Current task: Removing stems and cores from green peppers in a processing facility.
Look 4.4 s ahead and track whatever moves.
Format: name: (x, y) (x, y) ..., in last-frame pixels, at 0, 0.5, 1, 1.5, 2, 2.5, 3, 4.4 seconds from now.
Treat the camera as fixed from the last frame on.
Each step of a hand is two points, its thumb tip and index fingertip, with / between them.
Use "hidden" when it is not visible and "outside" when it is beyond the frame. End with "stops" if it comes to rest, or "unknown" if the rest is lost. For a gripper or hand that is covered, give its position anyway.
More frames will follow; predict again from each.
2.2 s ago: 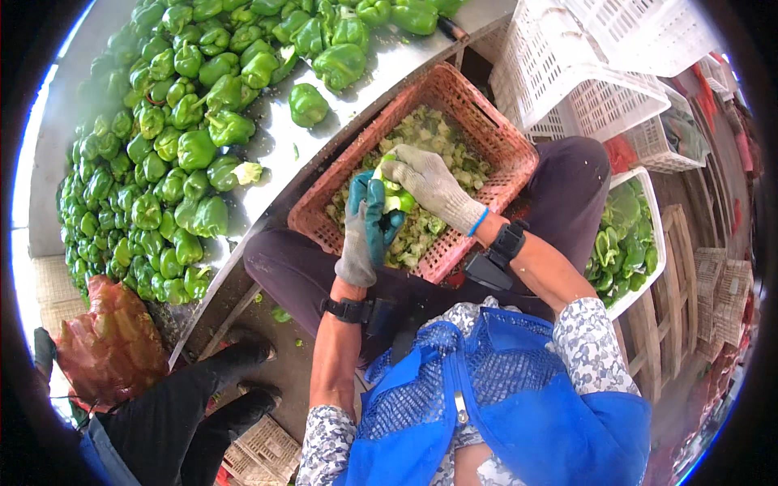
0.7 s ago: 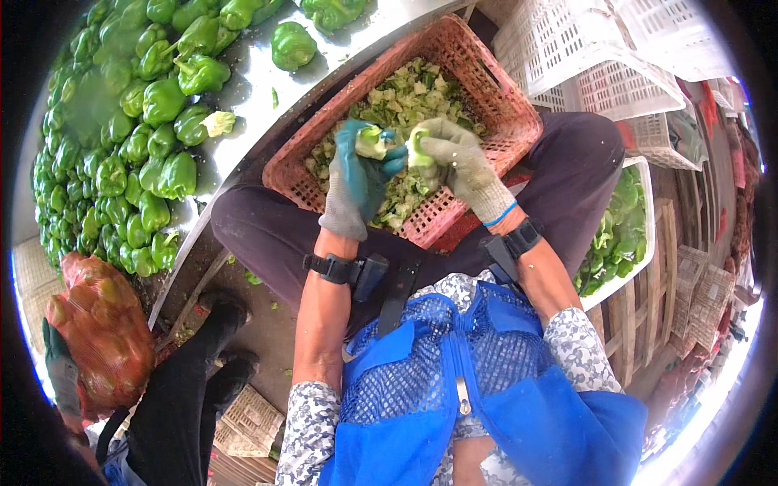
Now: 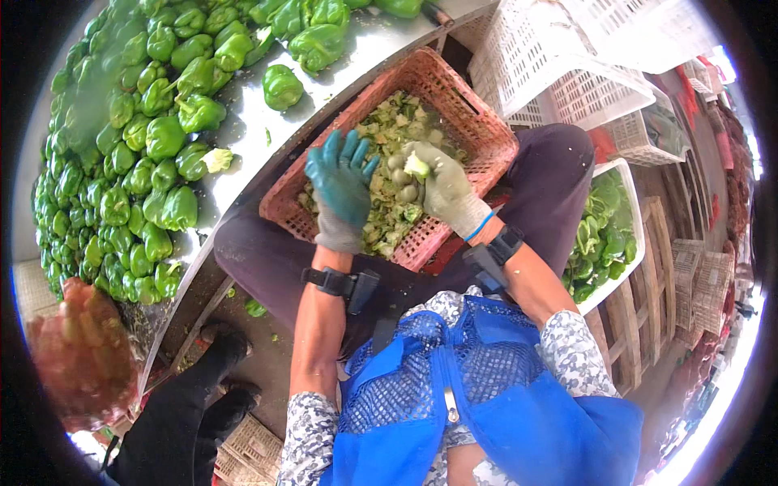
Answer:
curved knife with wooden handle: (435, 13) (435, 13) (435, 13) (425, 17) (444, 18) (454, 46) (339, 112) (336, 130)
large green bell pepper: (319, 46) (319, 46) (319, 46) (320, 44) (341, 44) (287, 45) (281, 119) (296, 115)
left hand: (312, 147)/(344, 129) (313, 155)/(340, 137) (287, 134)/(280, 117) (313, 64)/(288, 44) (345, 48)/(313, 45) (279, 56)/(263, 56) (270, 131)/(253, 124) (279, 129)/(254, 115)
right hand: (414, 145)/(405, 151) (585, 191)/(583, 182) (522, 110)/(520, 97) (424, 23)/(433, 11) (445, 30)/(457, 30) (448, 49)/(448, 52) (355, 123)/(359, 123) (345, 125)/(354, 145)

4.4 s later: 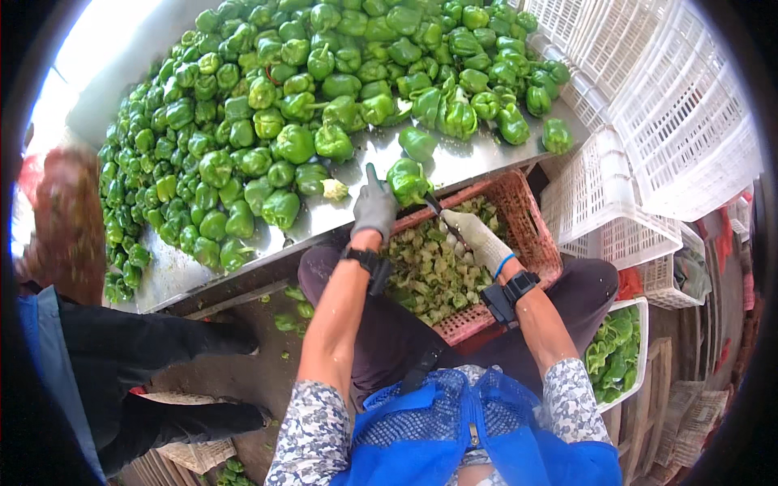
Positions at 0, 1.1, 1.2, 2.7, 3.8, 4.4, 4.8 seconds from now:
curved knife with wooden handle: (438, 209) (423, 197) (434, 196) (448, 200) (396, 181) (387, 163) (380, 175)
large green bell pepper: (407, 182) (367, 173) (375, 170) (407, 140) stops
green bell pepper: (333, 142) (333, 142) (333, 142) (333, 142) (361, 157) (346, 155) (354, 156)
left hand: (387, 186)/(370, 164) (366, 164)/(355, 158) (361, 163)/(352, 159) (368, 219)/(358, 205) (356, 177)/(342, 167) (336, 167)/(316, 157) (350, 171)/(338, 157)
right hand: (444, 208)/(445, 226) (436, 208)/(437, 217) (437, 208)/(439, 215) (453, 226)/(450, 233) (393, 189)/(391, 204) (387, 173)/(404, 178) (381, 188)/(388, 192)

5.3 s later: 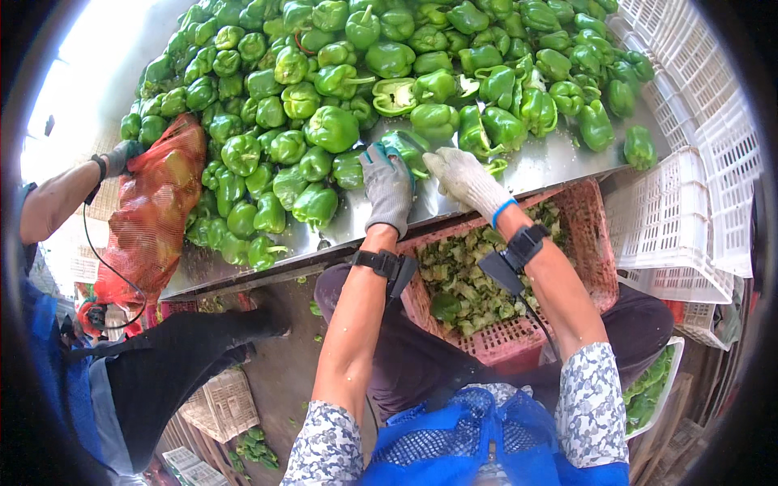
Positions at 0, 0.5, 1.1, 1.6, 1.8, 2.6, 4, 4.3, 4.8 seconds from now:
curved knife with wooden handle: (443, 199) (449, 216) (431, 230) (409, 217) (388, 220) (407, 233) (474, 250) (574, 213) (668, 211)
green bell pepper: (405, 153) (399, 155) (406, 170) stops
small dark green bell pepper: (349, 170) (349, 170) (312, 207) (362, 201) (360, 204) (371, 195) (352, 198) stops
left hand: (394, 154)/(376, 145) (389, 147)/(372, 145) (319, 197)/(292, 185) (348, 198)/(335, 195) (339, 206)/(332, 202) (351, 192)/(338, 195) (312, 324)/(309, 313) (420, 249)/(408, 215) (629, 170)/(641, 134)
right hand: (419, 156)/(434, 161) (461, 234)/(469, 234) (446, 250)/(442, 254) (412, 233)/(421, 231) (399, 237)/(407, 239) (417, 248)/(431, 240) (494, 263)/(491, 264) (568, 237)/(568, 239) (660, 216)/(651, 220)

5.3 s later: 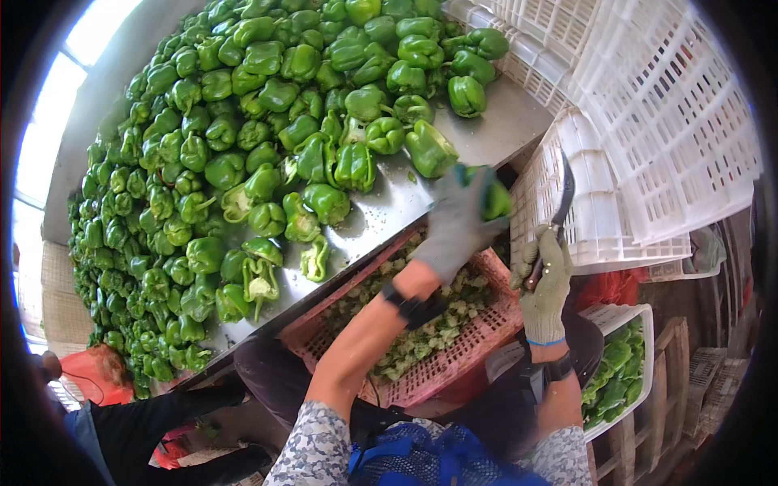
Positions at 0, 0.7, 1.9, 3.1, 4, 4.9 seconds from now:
curved knife with wooden handle: (558, 219) (418, 224) (443, 254) (479, 164) stops
green bell pepper: (489, 197) (402, 198) (406, 185) (393, 190) (390, 219) (367, 287)
left hand: (494, 218)/(483, 168) (393, 202)/(366, 176) (391, 192)/(361, 167) (396, 207)/(382, 179) (380, 214)/(375, 197) (372, 318)/(347, 277)
right hand: (546, 228)/(540, 231) (414, 245)/(434, 237) (443, 274)/(458, 267) (398, 183)/(407, 166) (399, 174)/(414, 165) (373, 306)/(362, 296)

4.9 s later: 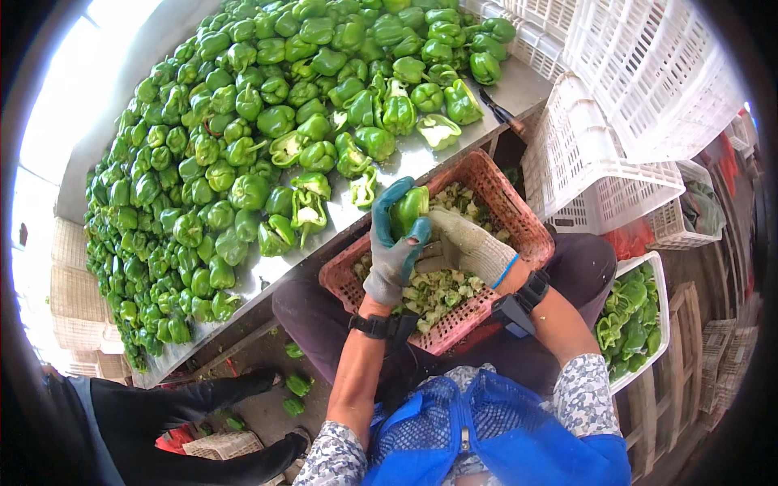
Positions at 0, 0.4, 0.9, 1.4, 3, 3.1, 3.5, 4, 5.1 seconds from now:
green bell pepper: (411, 210) (413, 241) (426, 295) (423, 302) (427, 280) (430, 265) (407, 280) (424, 291) (413, 285)
left hand: (425, 216)/(403, 182) (433, 248)/(412, 209) (434, 288)/(433, 263) (434, 305)/(427, 282) (437, 289)/(425, 254) (445, 277)/(432, 242) (391, 259)/(409, 248) (413, 263)/(440, 263) (400, 261)/(431, 243)
right hand: (424, 209)/(409, 212) (413, 234)/(398, 237) (427, 282)/(420, 256) (423, 289)/(419, 270) (456, 257)/(425, 265) (469, 297)/(442, 272) (434, 264)/(433, 248) (434, 292)/(437, 286) (433, 285)/(433, 273)

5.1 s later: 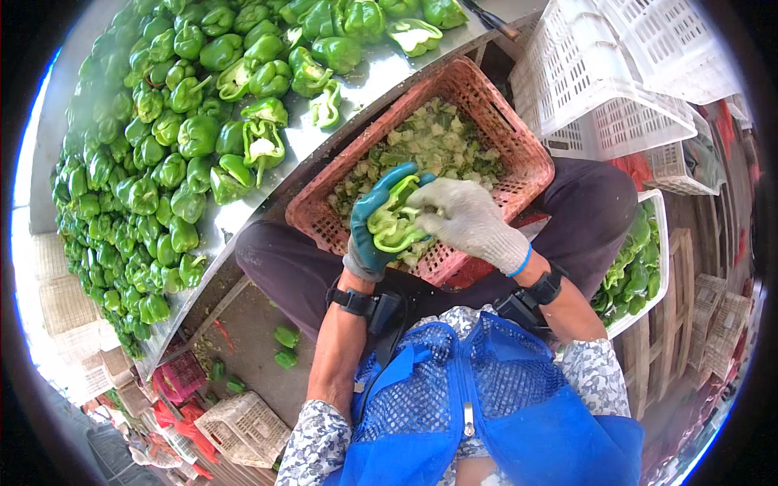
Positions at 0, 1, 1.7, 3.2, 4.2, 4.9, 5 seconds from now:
green bell pepper: (396, 216) (399, 184) (393, 211) (621, 288) (580, 265) (580, 238) (567, 236)
left hand: (378, 188)/(415, 164) (412, 189)/(398, 155) (391, 188)/(412, 164) (521, 152)/(527, 141) (503, 172)/(504, 167) (476, 177)/(478, 169) (477, 179)/(479, 172)
right hand: (420, 215)/(420, 200) (460, 159)/(422, 168) (410, 207)/(414, 202) (633, 295)/(640, 284) (602, 298)/(622, 287) (591, 241)/(587, 239) (582, 237)/(582, 235)

